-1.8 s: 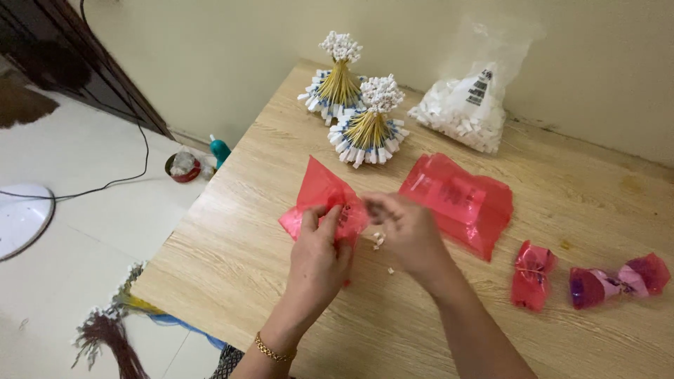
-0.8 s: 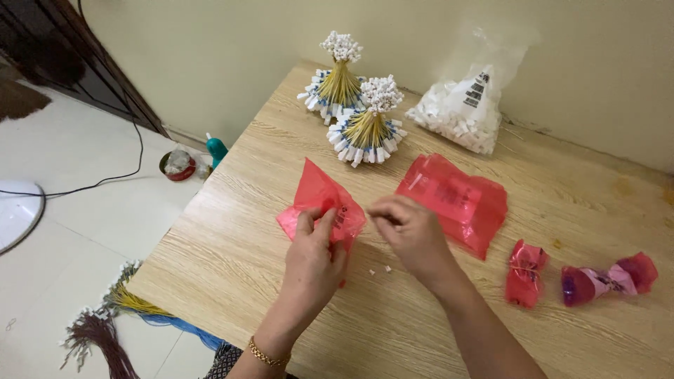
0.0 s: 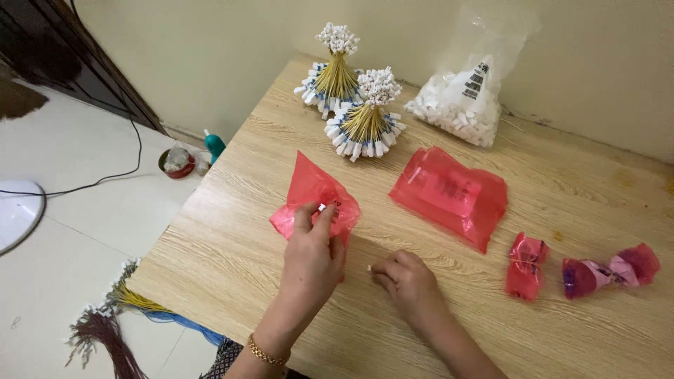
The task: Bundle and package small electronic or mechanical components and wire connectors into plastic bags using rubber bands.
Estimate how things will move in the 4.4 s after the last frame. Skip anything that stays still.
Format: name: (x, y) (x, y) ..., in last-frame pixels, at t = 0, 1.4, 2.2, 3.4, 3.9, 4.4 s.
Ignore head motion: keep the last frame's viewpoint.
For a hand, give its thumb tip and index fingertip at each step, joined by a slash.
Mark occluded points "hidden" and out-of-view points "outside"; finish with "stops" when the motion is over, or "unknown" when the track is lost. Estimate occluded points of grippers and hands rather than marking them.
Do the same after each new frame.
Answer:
red plastic bag of small white parts: (317, 203) (323, 210) (325, 223) (408, 270) (413, 297) (406, 270)
left hand: (335, 238)/(332, 205) (324, 244)/(325, 211) (332, 261)/(338, 240) (394, 278)/(402, 267) (383, 264)/(384, 280) (366, 252)/(369, 263)
right hand: (374, 281)/(376, 266) (352, 210)/(359, 193) (346, 230)/(341, 224) (451, 285)/(437, 268) (472, 294)/(457, 275) (532, 288)/(534, 292)

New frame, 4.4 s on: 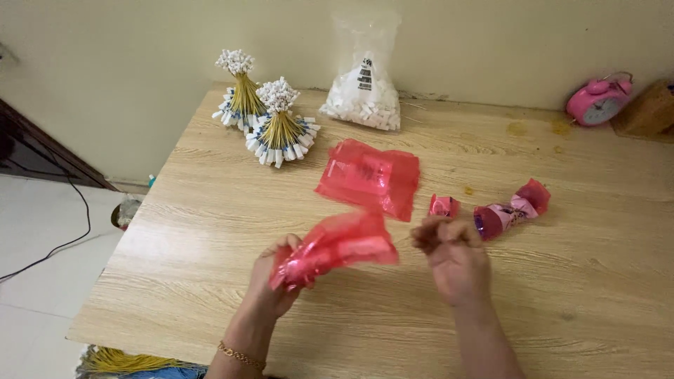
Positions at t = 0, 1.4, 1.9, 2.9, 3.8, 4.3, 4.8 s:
red plastic bag of small white parts: (335, 251) (357, 285) (397, 265) (389, 237) (367, 271) (364, 258) (382, 259)
yellow rubber band: (469, 192) (469, 192) (469, 192) (406, 216) (401, 265) (427, 250) (410, 249)
left hand: (297, 243)/(299, 253) (330, 274)/(329, 282) (376, 283)/(375, 250) (382, 236)/(393, 226) (362, 271)/(370, 259) (357, 266)/(363, 247) (367, 280)/(375, 247)
right hand: (436, 234)/(437, 237) (401, 265)/(396, 256) (415, 245)/(402, 240) (415, 210)/(411, 213) (431, 246)/(425, 262) (436, 253)/(419, 234) (399, 274)/(390, 216)

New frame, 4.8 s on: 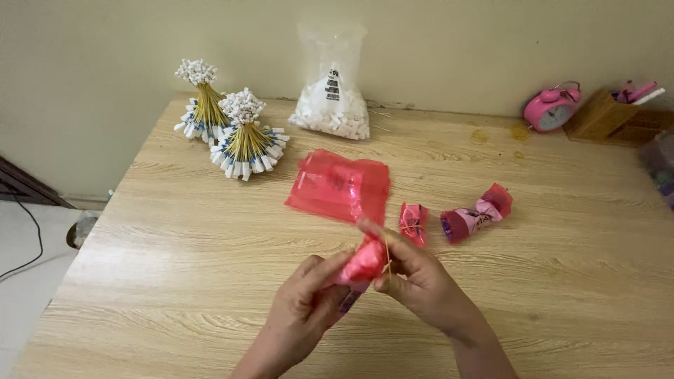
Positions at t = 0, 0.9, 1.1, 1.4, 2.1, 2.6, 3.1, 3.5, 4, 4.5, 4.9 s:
red plastic bag of small white parts: (358, 270) (366, 272) (372, 277) (372, 268) (335, 247) (333, 244) (350, 237) (359, 263) (387, 239) (365, 279) (325, 278)
yellow rubber band: (386, 258) (350, 261) (351, 269) (346, 275) (330, 243) (332, 242) (346, 236) (358, 256) (347, 263) (337, 270) (331, 274)
left hand: (344, 291)/(351, 256) (338, 284)/(347, 261) (344, 291)/(356, 265) (347, 292)/(356, 258) (329, 244)/(320, 218) (321, 247)/(318, 220) (341, 263)/(350, 233) (343, 267)/(354, 241) (368, 265)/(364, 237) (370, 286)/(366, 264) (326, 267)/(335, 260)
right hand: (375, 284)/(366, 225) (347, 280)/(350, 263) (352, 286)/(356, 271) (354, 280)/(356, 259) (331, 271)/(330, 234) (351, 229)/(355, 207) (350, 246)/(358, 209) (368, 253)/(378, 216) (390, 245)/(406, 222) (375, 276)/(379, 250) (437, 224)/(453, 209)

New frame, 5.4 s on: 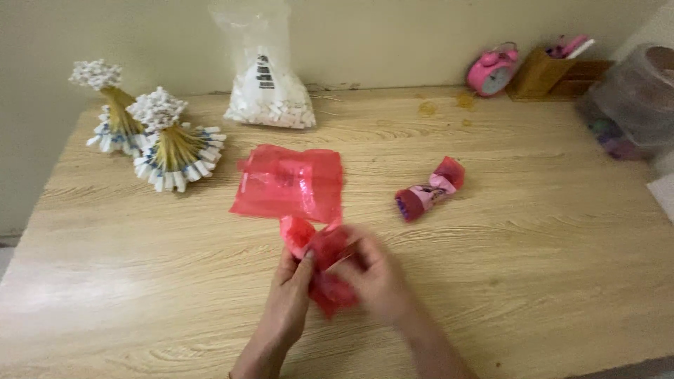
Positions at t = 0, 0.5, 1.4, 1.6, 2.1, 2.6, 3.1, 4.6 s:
red plastic bag of small white parts: (305, 253) (297, 260) (277, 251) (275, 246) (286, 245) (311, 238) (341, 204) (298, 216)
small rolled red packet: (333, 263) (314, 274) (289, 263) hidden hidden hidden hidden (324, 226)
rolled red packet with purple parts: (430, 189) (430, 189) (306, 284) (299, 285) (302, 277) (314, 287) (346, 245) (296, 265)
yellow rubber band: (383, 123) (383, 123) (383, 123) (383, 123) (383, 123) (383, 123) (383, 123) (332, 236)
left hand: (308, 256)/(313, 241) (312, 272)/(312, 251) (299, 260)/(294, 238) (296, 261)/(294, 237) (318, 274)/(308, 239) (323, 292)/(313, 236) (344, 274)/(326, 224) (304, 264)/(310, 247)
right hand: (336, 256)/(341, 226) (393, 223)/(406, 193) (320, 260)/(318, 220) (319, 264)/(317, 225) (320, 253)/(324, 214) (311, 296)/(325, 203) (337, 220)/(346, 185) (341, 223)/(330, 231)

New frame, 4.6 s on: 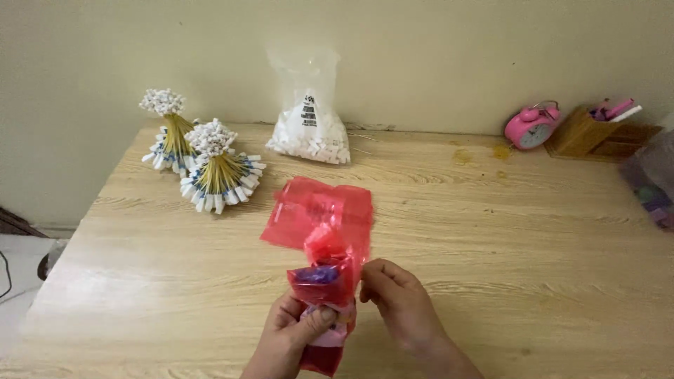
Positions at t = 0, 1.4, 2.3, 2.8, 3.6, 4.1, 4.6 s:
red plastic bag of small white parts: (326, 258) (306, 296) (301, 320) (284, 307) (260, 320) (416, 217) (397, 226)
small rolled red packet: (353, 274) hidden (322, 329) hidden hidden hidden hidden
rolled red packet with purple parts: (323, 316) (306, 346) (295, 333) (297, 344) (261, 349) (414, 221) (393, 232)
yellow rubber band: (359, 284) outside (291, 318) (276, 334) (252, 358) (412, 229) (394, 230)
left hand: (328, 309)/(335, 291) (297, 331)/(304, 302) (297, 318)/(308, 302) (281, 326)/(284, 294) (222, 299)/(246, 279) (269, 149)/(250, 105) (293, 72)/(296, 67)
right hand: (369, 270)/(357, 276) outside (350, 304)/(346, 297) (302, 336)/(299, 299) outside/(284, 313) (394, 257)/(416, 221) (388, 256)/(415, 229)

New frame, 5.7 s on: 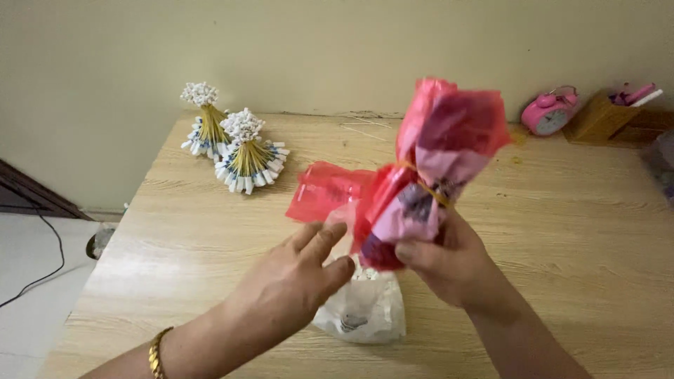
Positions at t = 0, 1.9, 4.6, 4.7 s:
red plastic bag of small white parts: (405, 174) (318, 294) (301, 295) (301, 295)
rolled red packet with purple parts: (432, 184) (324, 321) (302, 310) (302, 310)
clear bag of white connectors: (360, 295) (366, 333) (309, 302) (309, 302)
yellow rubber band: (427, 186) (359, 324) (307, 304) (307, 304)
left hand: (327, 279)/(338, 262) (254, 315)/(254, 291) unknown
right hand: (405, 252)/(392, 208) (392, 335)/(371, 275) (511, 364)/(519, 365) (502, 355)/(507, 356)

